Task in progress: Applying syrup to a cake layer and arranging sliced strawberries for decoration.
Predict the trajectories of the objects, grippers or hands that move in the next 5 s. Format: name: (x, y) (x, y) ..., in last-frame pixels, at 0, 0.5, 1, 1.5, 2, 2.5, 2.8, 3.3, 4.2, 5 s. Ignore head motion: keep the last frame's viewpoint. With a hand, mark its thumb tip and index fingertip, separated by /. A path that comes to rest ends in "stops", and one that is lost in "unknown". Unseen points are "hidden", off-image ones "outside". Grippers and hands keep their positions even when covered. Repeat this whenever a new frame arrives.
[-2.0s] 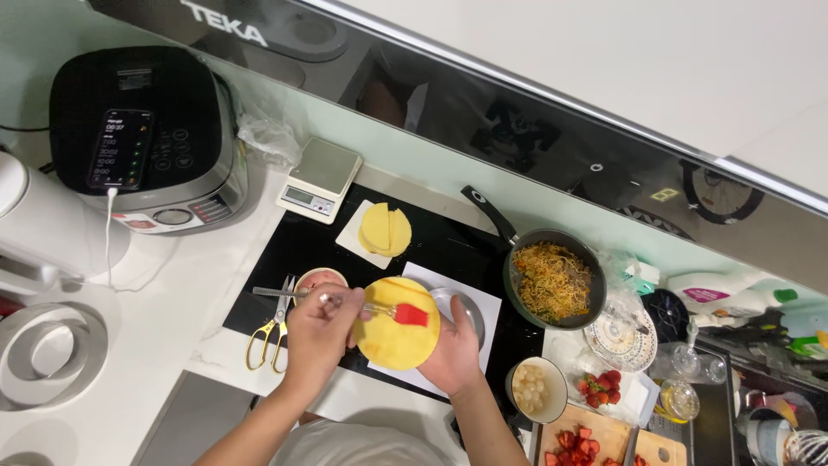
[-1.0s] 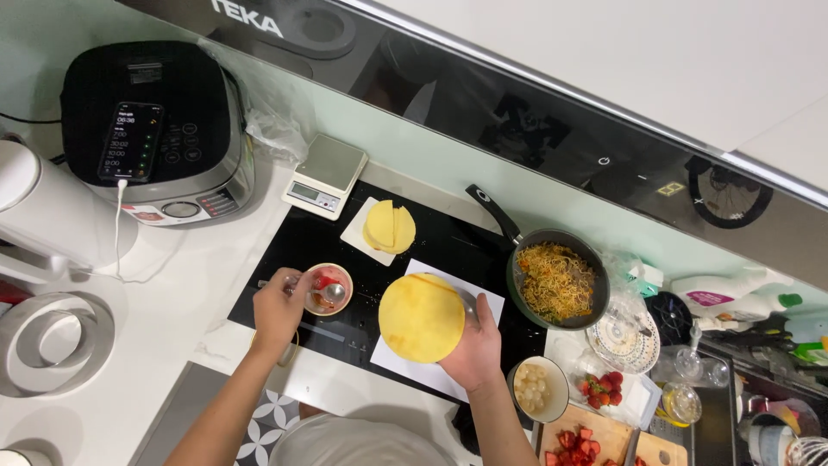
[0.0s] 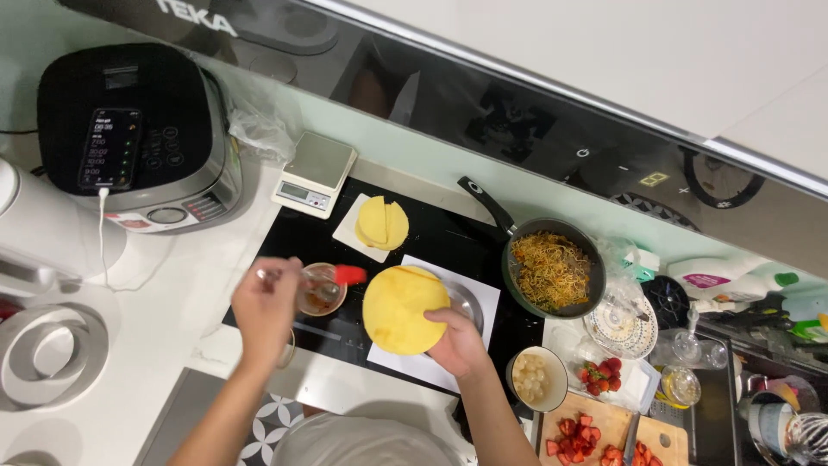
round yellow sponge cake layer: (406, 309) (426, 303) (416, 300) (420, 301) (407, 310) (387, 332) (392, 334) (464, 320) (433, 311) (449, 296)
red silicone pastry brush with clear handle: (317, 274) (301, 280) (339, 284) (309, 283) (302, 294) (305, 295) (305, 295) (305, 295) (300, 283) (297, 285)
left hand: (307, 271)/(309, 275) (305, 270)/(297, 274) (309, 273)/(314, 279) (287, 276)/(290, 281) (305, 302)/(273, 298) (375, 320)/(378, 309) (373, 320)/(378, 311) (304, 313)/(276, 300) (302, 278)/(302, 275) (295, 285)/(300, 284)
right hand: (436, 309)/(411, 287) (471, 303)/(439, 284) (474, 295)/(428, 276) (445, 315)/(429, 281) (422, 327)/(418, 287) (404, 336)/(394, 307) (414, 335)/(400, 308) (528, 310)/(478, 289) (496, 297)/(444, 284) (506, 290)/(454, 269)

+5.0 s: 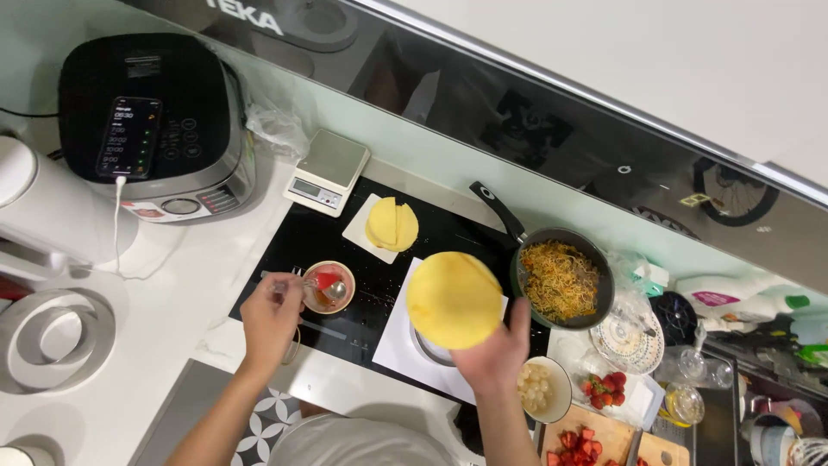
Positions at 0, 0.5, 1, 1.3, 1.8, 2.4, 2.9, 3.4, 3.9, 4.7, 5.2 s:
round yellow sponge cake layer: (454, 300) (444, 317) (424, 303) (415, 290) (402, 278) (443, 294) (419, 298) (408, 286) (425, 293) (412, 303) (402, 305)
red silicone pastry brush with clear handle: (307, 282) (317, 287) (323, 286) (321, 286) (347, 295) (322, 298) (322, 300) (340, 295) (308, 288) (329, 281) (334, 295)
left hand: (301, 284)/(305, 283) (315, 281)/(311, 280) (325, 283)/(319, 281) (315, 283)/(317, 283) (332, 303)/(336, 299) (322, 295)/(320, 292) (319, 296)/(320, 294) (332, 300)/(338, 297) (307, 280)/(311, 282) (307, 281)/(314, 281) (322, 292)/(326, 291)
right hand: (511, 295)/(459, 273) (489, 301)/(450, 282) (467, 285)/(427, 270) (462, 282)/(423, 266) (455, 275)/(416, 256) (477, 293)/(448, 270) (473, 288)/(431, 271) (463, 278)/(423, 263) (478, 284)/(439, 270) (464, 287)/(422, 278) (452, 287)/(411, 279)

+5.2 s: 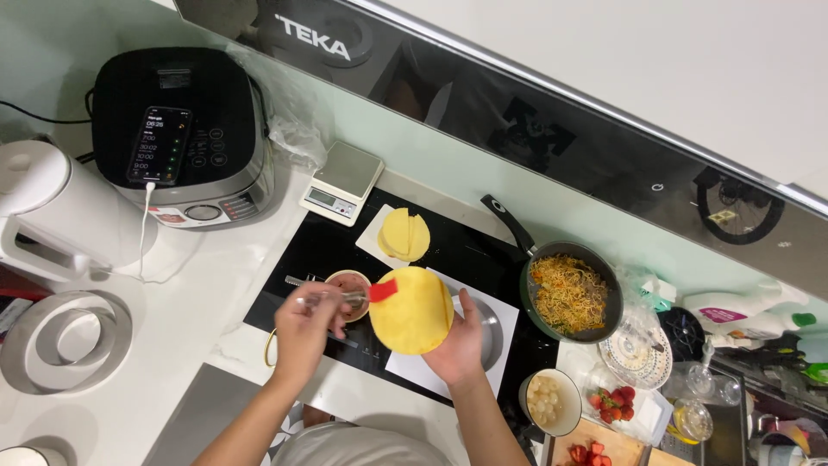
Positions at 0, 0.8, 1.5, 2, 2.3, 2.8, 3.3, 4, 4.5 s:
round yellow sponge cake layer: (411, 311) (420, 302) (453, 293) (465, 309) (441, 298) (408, 280) (408, 268) (431, 289) (409, 290)
red silicone pastry brush with clear handle: (351, 296) (325, 286) (329, 298) (331, 299) (328, 302) (337, 297) (339, 300) (331, 306) (323, 300)
left hand: (334, 296)/(338, 295) (305, 289)/(312, 289) (319, 294)/(323, 291) (328, 301)/(328, 298) (330, 301)/(326, 300) (309, 295)/(315, 295) (332, 306)/(337, 301) (331, 306)/(330, 302) (310, 299)/(316, 298)
right hand: (461, 294)/(421, 286) (463, 293)/(434, 280) (498, 288)/(457, 269) (494, 291)/(445, 272) (484, 284)/(446, 271) (458, 275)/(415, 258) (460, 266)/(416, 245) (481, 281)/(436, 264) (464, 278)/(427, 257)

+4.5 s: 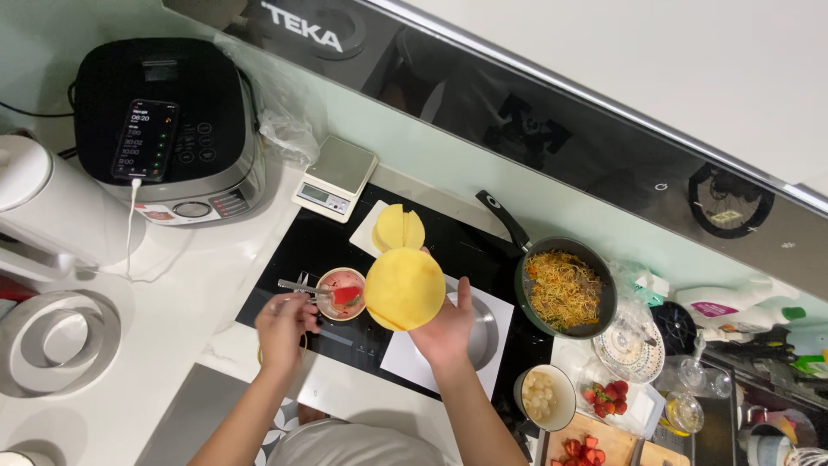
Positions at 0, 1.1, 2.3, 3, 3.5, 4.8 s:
round yellow sponge cake layer: (405, 289) (439, 285) (419, 305) (422, 303) (407, 309) (406, 306)
red silicone pastry brush with clear handle: (318, 299) (324, 301) (319, 290) (322, 294) (362, 285) (376, 294)
left hand: (305, 298)/(311, 297) (319, 304)/(321, 299) (308, 287)/(314, 286) (303, 290)/(310, 293) (343, 283)/(349, 281) (359, 289)/(363, 289)
right hand: (461, 277)/(423, 256) (466, 278)/(431, 253) (463, 283)/(423, 275) (466, 280)/(425, 273) (455, 280)/(410, 277) (447, 281)/(410, 274)

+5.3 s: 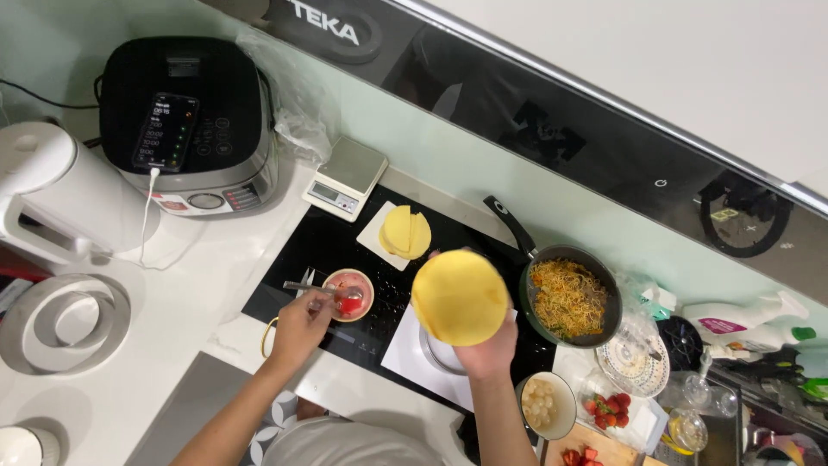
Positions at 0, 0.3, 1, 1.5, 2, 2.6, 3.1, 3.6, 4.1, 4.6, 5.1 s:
round yellow sponge cake layer: (459, 298) (470, 306) (428, 290) (424, 279) (472, 300) (443, 299) (404, 282) (442, 274) (448, 300) (411, 308) (394, 320)
red silicone pastry brush with clear handle: (333, 306) (329, 307) (347, 288) (359, 296) (332, 310) (330, 306) (382, 301) (331, 302) (329, 306) (357, 295) (341, 274)
left hand: (331, 303)/(331, 299) (331, 309)/(329, 303) (324, 286)/(330, 287) (352, 300)/(355, 297) (331, 309)/(330, 305) (333, 310)/(330, 304) (353, 299)/(358, 297) (321, 301)/(326, 298) (329, 311)/(328, 304) (327, 294)/(335, 291) (341, 284)/(343, 281)
right hand: (494, 289)/(467, 264) (500, 289)/(453, 269) (461, 286)/(439, 270) (467, 277)/(439, 258) (510, 284)/(469, 264) (485, 296)/(457, 279) (439, 282)/(418, 264) (476, 276)/(456, 261) (482, 286)/(451, 261) (454, 287)/(416, 275) (437, 295)/(400, 285)

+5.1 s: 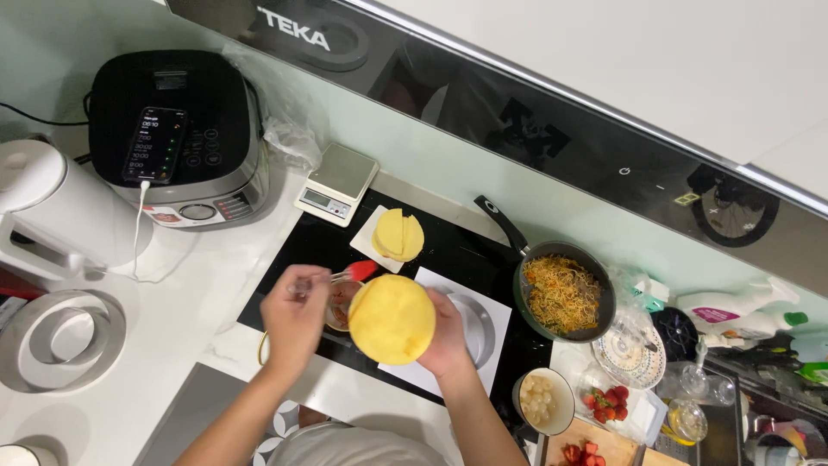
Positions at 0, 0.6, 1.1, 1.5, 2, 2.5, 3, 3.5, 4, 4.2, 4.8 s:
round yellow sponge cake layer: (392, 320) (404, 316) (411, 317) (406, 275) (452, 304) (444, 321) (443, 317) (407, 314) (444, 305) (443, 307) (422, 307)
red silicone pastry brush with clear handle: (335, 277) (329, 298) (331, 305) (332, 310) (333, 314) (339, 315) (335, 314) (363, 287) (327, 309) (327, 307) (359, 296)
left hand: (336, 287)/(338, 284) (373, 324)/(377, 303) (383, 328)/(390, 312) (401, 303)/(400, 288) (328, 330)/(304, 313) (334, 310)/(330, 302) (324, 310)/(322, 306) (342, 289)/(344, 285) (322, 308)/(318, 302) (322, 308)/(319, 302) (326, 295)/(333, 297)
right hand: (434, 293)/(397, 285) (426, 320)/(416, 281) (435, 320)/(430, 273) (441, 282)/(410, 271) (478, 291)/(440, 271) (482, 298)/(439, 284) (473, 301)/(439, 283) (442, 291)/(413, 279) (479, 290)/(453, 274) (478, 291)/(449, 274) (459, 287)/(430, 274)

